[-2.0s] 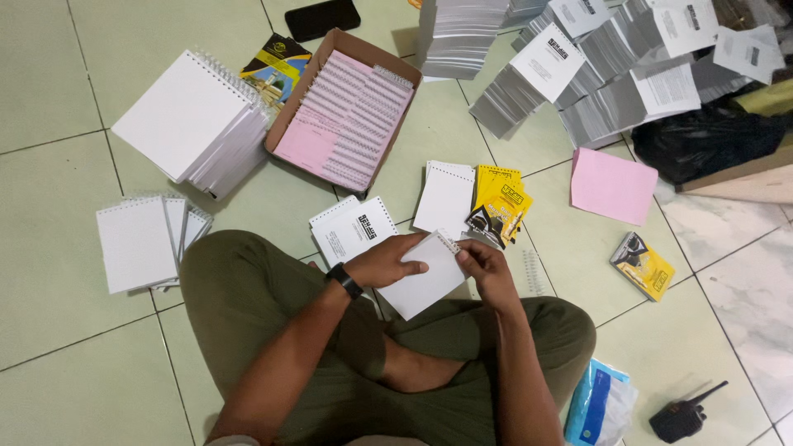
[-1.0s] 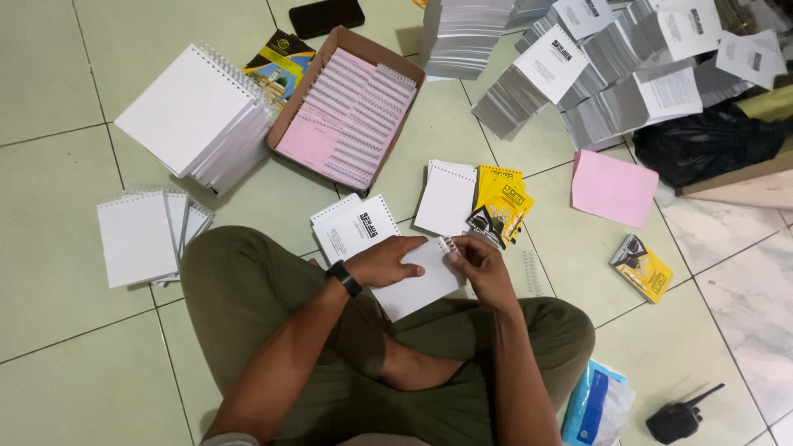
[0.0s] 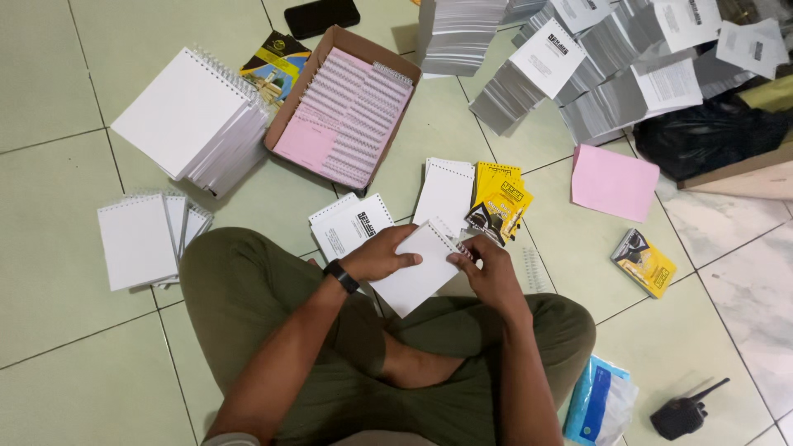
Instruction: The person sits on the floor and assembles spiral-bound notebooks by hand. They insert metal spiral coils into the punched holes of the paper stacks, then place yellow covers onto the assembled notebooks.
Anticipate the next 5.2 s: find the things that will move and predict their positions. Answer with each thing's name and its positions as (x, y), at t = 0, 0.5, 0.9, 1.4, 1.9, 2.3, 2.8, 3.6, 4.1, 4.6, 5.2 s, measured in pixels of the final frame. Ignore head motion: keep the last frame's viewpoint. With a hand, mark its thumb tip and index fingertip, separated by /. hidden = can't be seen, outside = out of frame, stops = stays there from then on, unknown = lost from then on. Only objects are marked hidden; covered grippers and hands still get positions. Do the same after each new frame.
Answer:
small white spiral notebook: (418, 269) (419, 273) (446, 258) (430, 279) (374, 284) (160, 265) (134, 231) (131, 239) (101, 258) (105, 269) (109, 274)
stack of small white spiral notebooks: (147, 242) (147, 242) (147, 242) (147, 242) (147, 242) (147, 242) (155, 235) (148, 242) (108, 244) (94, 240) (101, 248)
left hand: (424, 257)/(430, 237) (426, 262)/(434, 237) (431, 251)/(450, 242) (411, 282)/(442, 294) (348, 285)/(352, 277) (153, 268)/(112, 254) (120, 230)/(90, 224) (122, 225)/(103, 210) (96, 255)/(71, 238) (114, 282)/(23, 236) (115, 285)/(50, 243)
right hand: (451, 256)/(461, 253) (448, 251)/(453, 247) (463, 264)/(467, 260) (462, 333)/(458, 325) (385, 291)/(393, 257) (177, 287)/(200, 225) (118, 244)/(199, 234) (125, 258)/(187, 230) (107, 279)/(133, 213) (118, 284)/(141, 221) (128, 284)/(139, 213)

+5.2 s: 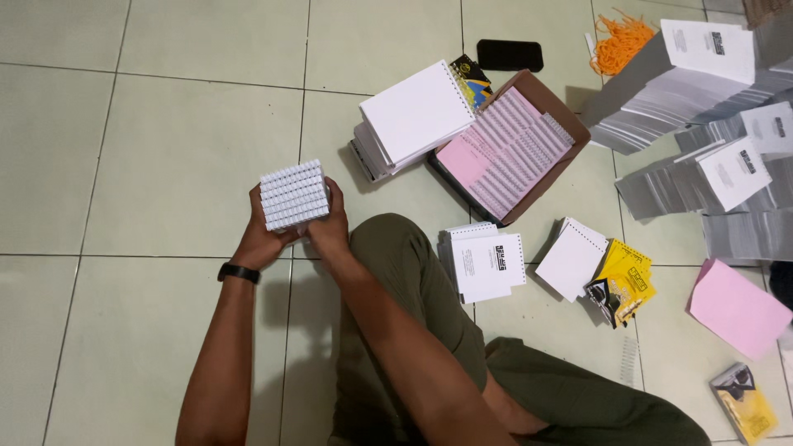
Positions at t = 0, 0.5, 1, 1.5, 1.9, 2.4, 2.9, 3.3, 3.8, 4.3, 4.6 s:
small white spiral notebook: (297, 219) (302, 206) (317, 200) (328, 208) stops
stack of small white spiral notebooks: (294, 195) (300, 200) (317, 200) (332, 208) stops
punched paper stack with black logo: (489, 264) (489, 264) (489, 264) (489, 264) (506, 261) (516, 261) (598, 304) (586, 311) (584, 303) (582, 311) (594, 309)
left hand: (303, 232)/(271, 179) (315, 204)/(306, 175) (322, 194)/(315, 196) (334, 179)/(321, 164) (506, 249)/(510, 231) (534, 258)/(524, 239) (593, 303)/(588, 288) (574, 309)/(579, 288) (581, 304)/(575, 293) (574, 308)/(569, 290) (595, 303)/(584, 286)
right hand: (304, 233)/(330, 176) (305, 199)/(337, 182) (317, 203)/(351, 199) (414, 257)/(411, 242) (520, 269)/(537, 265) (529, 269)/(548, 262) (588, 317)/(596, 317) (578, 319)/(589, 313) (575, 320)/(582, 315) (576, 323)/(576, 321) (604, 327)/(604, 316)

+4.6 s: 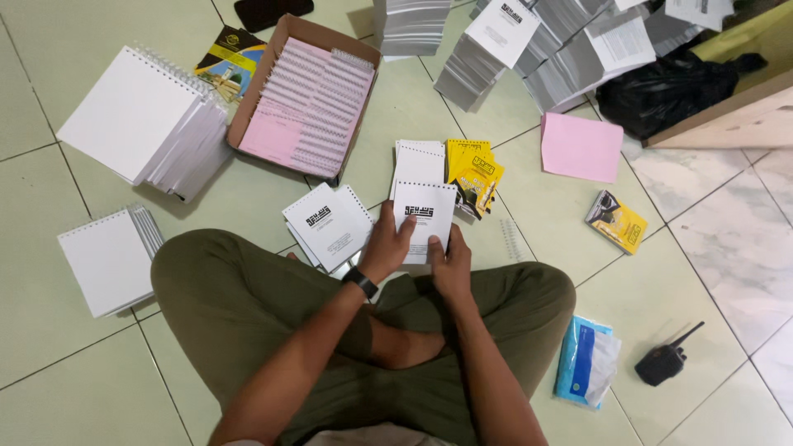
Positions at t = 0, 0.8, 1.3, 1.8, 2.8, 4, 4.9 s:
punched paper stack with black logo: (421, 222) (390, 198) (397, 207) (397, 213) (364, 188) (384, 205) (422, 230)
yellow notebook cover: (477, 183) (475, 181) (475, 181) (475, 181) (372, 190) (367, 215) hidden
white punched cover sheet: (420, 165) (420, 165) (420, 165) (420, 165) (423, 171) (390, 198) (422, 233)
left hand: (413, 217)/(403, 205) (384, 194)/(377, 186) (391, 203)/(386, 196) (392, 207)/(388, 200) (361, 175)/(352, 163) (363, 169)/(365, 177) (399, 238)/(394, 218)
right hand: (435, 234)/(435, 223) (482, 207)/(473, 195) (478, 206)/(474, 199) (491, 200)/(486, 186) (424, 204)/(414, 198) (405, 233)/(387, 220) (434, 244)/(433, 240)

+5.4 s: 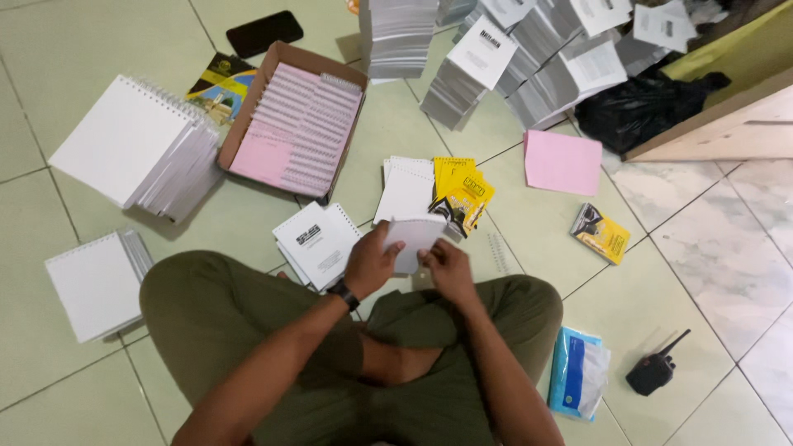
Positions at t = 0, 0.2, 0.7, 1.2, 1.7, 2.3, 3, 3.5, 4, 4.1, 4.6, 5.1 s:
punched paper stack with black logo: (411, 243) (384, 209) (347, 193) (352, 203) (353, 203) (354, 207) (351, 205) (338, 199) (334, 196) (336, 196) (337, 199) (321, 252)
white punched cover sheet: (411, 245) (384, 212) (347, 193) (352, 203) (353, 203) (355, 207) (351, 205) (338, 199) (335, 196) (337, 196) (337, 199) (321, 252)
white metal spiral coil: (498, 253) (495, 242) (423, 254) (400, 270) (393, 266) (403, 264) (395, 255) (422, 251) (382, 273) (380, 273) (376, 270) (394, 262)
left hand: (404, 244)/(393, 226) (387, 211)/(366, 186) (343, 190)/(331, 180) (350, 197)/(339, 191) (352, 197)/(342, 189) (352, 199)/(343, 192) (350, 197)/(340, 190) (337, 193)/(324, 182) (332, 191)/(321, 183) (335, 189)/(325, 184) (335, 192)/(325, 186) (322, 246)/(313, 234)
right hand: (422, 249)/(424, 243) (492, 238)/(505, 228) (437, 263)/(427, 241) (417, 271)/(421, 249) (405, 273)/(407, 265) (414, 261)/(409, 253) (410, 260)/(404, 256) (428, 257)/(423, 240) (391, 286)/(413, 255) (396, 274)/(404, 255) (394, 275)/(392, 263) (405, 255)/(398, 247)

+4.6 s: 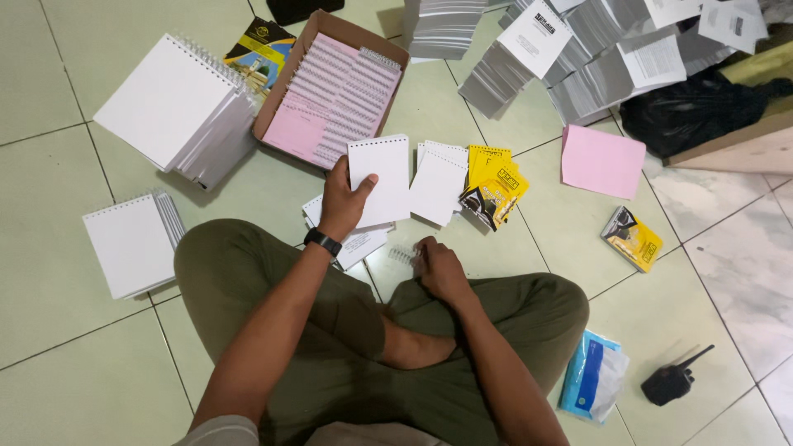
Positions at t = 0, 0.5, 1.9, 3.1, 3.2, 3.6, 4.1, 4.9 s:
punched paper stack with black logo: (379, 181) (353, 232) (347, 228) stops
white punched cover sheet: (379, 181) (353, 232) (347, 228) stops
white metal spiral coil: (404, 255) (422, 249) (427, 233) (428, 246) (429, 247) (419, 241) (424, 241) (431, 239)
left hand: (375, 174)/(366, 167) (353, 226)/(343, 214) (417, 232)/(418, 225) (420, 234)/(419, 229) (419, 235)/(418, 229) (412, 235)/(418, 224) (414, 234)/(422, 222) (431, 243)/(428, 223)
right hand: (422, 262)/(419, 250) (434, 243)/(427, 235) (429, 244)/(437, 227) (437, 242)/(439, 225) (440, 241)/(433, 232) (427, 245)/(428, 233) (433, 242)/(433, 232) (429, 248)/(435, 232)

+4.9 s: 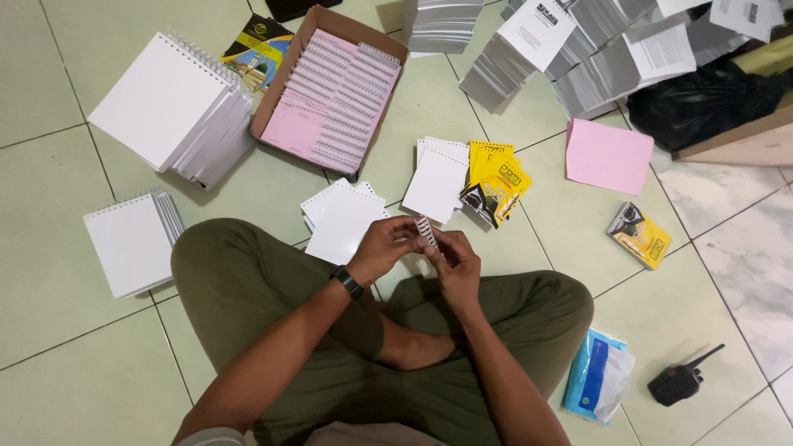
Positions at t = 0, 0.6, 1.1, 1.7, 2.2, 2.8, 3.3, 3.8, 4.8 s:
left hand: (428, 241)/(425, 221) (425, 232)/(425, 217) (422, 232)/(423, 214) (421, 243)/(419, 209) (415, 239)/(413, 204) (416, 240)/(417, 210) (411, 239)/(411, 207) (413, 245)/(418, 213) (413, 236)/(417, 217)

